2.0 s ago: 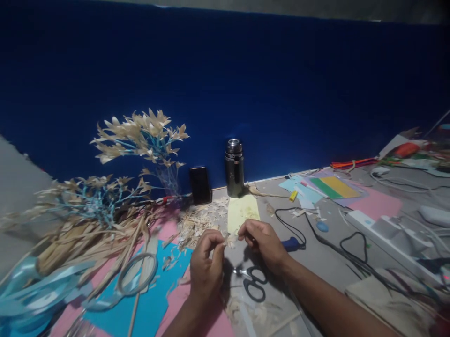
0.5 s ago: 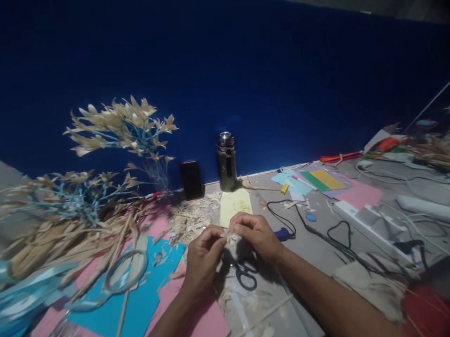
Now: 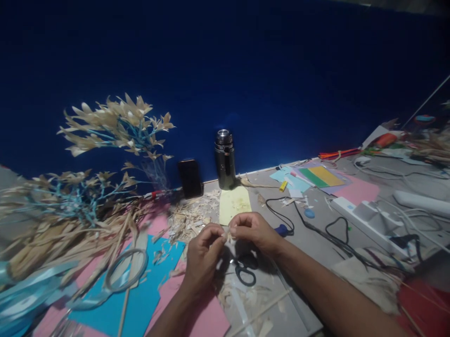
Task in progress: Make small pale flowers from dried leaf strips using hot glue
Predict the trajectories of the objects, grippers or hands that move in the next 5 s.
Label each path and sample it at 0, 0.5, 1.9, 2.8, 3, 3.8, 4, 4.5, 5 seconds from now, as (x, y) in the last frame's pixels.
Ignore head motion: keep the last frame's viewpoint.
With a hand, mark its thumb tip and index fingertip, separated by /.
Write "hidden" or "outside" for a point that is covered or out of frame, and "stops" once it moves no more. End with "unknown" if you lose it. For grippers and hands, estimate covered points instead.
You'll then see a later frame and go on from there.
small pale leaf flower: (229, 237) (230, 241) (197, 255) (189, 248) (191, 250) (192, 252) (191, 253) (190, 255) (189, 251)
black-handled scissors: (237, 266) (237, 266) (233, 268) (225, 257) (226, 259) (226, 259) (225, 261) (226, 263) (229, 246)
left hand: (226, 235)/(225, 240) (230, 239)/(225, 246) (201, 246)/(199, 254) (188, 245)/(187, 251) (189, 247)/(188, 251) (190, 248)/(189, 253) (189, 249)/(186, 254) (188, 250)/(185, 256) (185, 249)/(182, 255)
right hand: (229, 232)/(232, 234) (239, 218)/(237, 230) (247, 282)/(247, 272) (235, 279)/(233, 281) (235, 284)/(235, 280) (233, 281)/(239, 279) (233, 283)/(240, 280) (235, 286)/(242, 281) (234, 267)/(240, 267)

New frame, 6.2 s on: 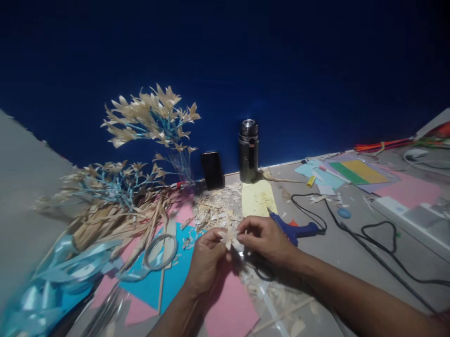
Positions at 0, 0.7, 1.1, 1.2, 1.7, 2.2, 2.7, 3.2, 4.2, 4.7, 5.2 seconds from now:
small pale leaf flower: (231, 239) (240, 247) (240, 248) (243, 237) (242, 254) (241, 254) (238, 246) (242, 245) (253, 225) (290, 171) (277, 184)
left hand: (235, 238)/(229, 243) (243, 247)/(239, 250) (241, 248)/(240, 251) (241, 247)/(243, 252) (243, 256)/(237, 257) (245, 255)/(238, 259) (243, 248)/(238, 252) (242, 245)/(242, 252) (239, 244)/(233, 255) unknown
right hand: (236, 238)/(237, 237) (240, 247)/(242, 243) (241, 246)/(244, 243) (243, 239)/(245, 239) (243, 252)/(244, 252) (241, 252)/(243, 252) (237, 255)/(243, 250) (239, 246)/(243, 248) (246, 228)/(250, 233) (286, 176)/(284, 183) (271, 187)/(273, 194)

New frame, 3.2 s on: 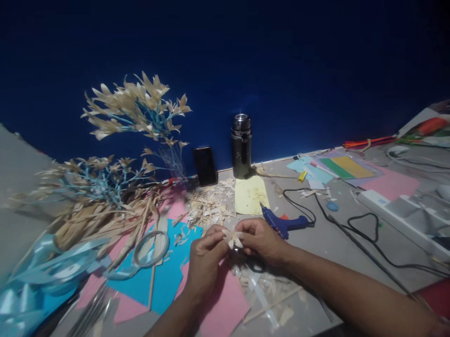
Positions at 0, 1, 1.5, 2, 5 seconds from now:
small pale leaf flower: (233, 239) (245, 219) (282, 166) (269, 178) (191, 216)
left hand: (234, 238)/(234, 246) (231, 237)/(224, 248) unknown
right hand: (231, 239)/(235, 241) (238, 221)/(242, 227) (278, 170)/(276, 177) (263, 181)/(265, 188) (291, 171)/(289, 173)

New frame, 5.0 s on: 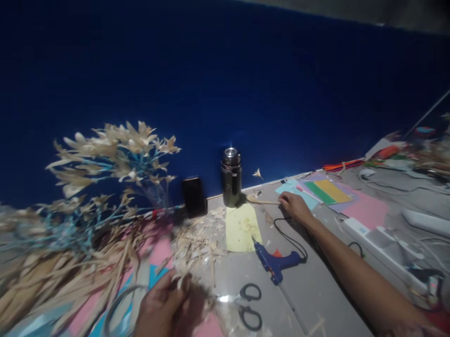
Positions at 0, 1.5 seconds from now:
small pale leaf flower: (179, 281) (147, 302)
left hand: (191, 278)/(184, 283) (162, 305)/(156, 312)
right hand: (280, 200)/(278, 203) (269, 292)/(266, 303)

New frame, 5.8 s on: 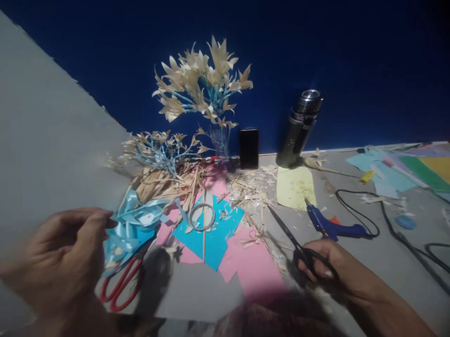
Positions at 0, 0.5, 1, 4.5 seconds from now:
black-handled scissors: (299, 248) (273, 240) stops
right hand: (304, 270)/(303, 278) (286, 248)/(282, 248) (291, 225)/(296, 199) (294, 237)/(294, 255)

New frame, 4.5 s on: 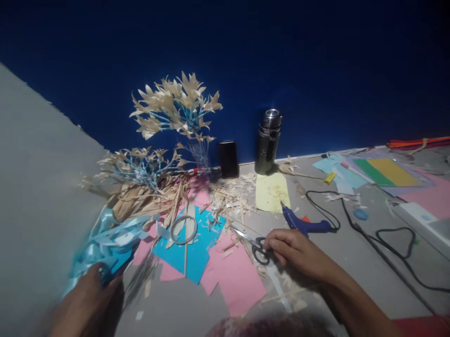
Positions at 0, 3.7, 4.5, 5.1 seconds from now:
red-handled scissors: hidden (253, 236) (256, 229) (266, 233)
thin metal wire: (253, 234) (230, 217) (217, 231) (239, 229)
left hand: (122, 269)/(110, 276) (236, 216)/(239, 228) (213, 223)/(221, 233) (241, 223)/(239, 236)
right hand: (266, 238)/(269, 255) (253, 247)/(253, 249) (247, 234)/(262, 242) (255, 242)/(271, 252)

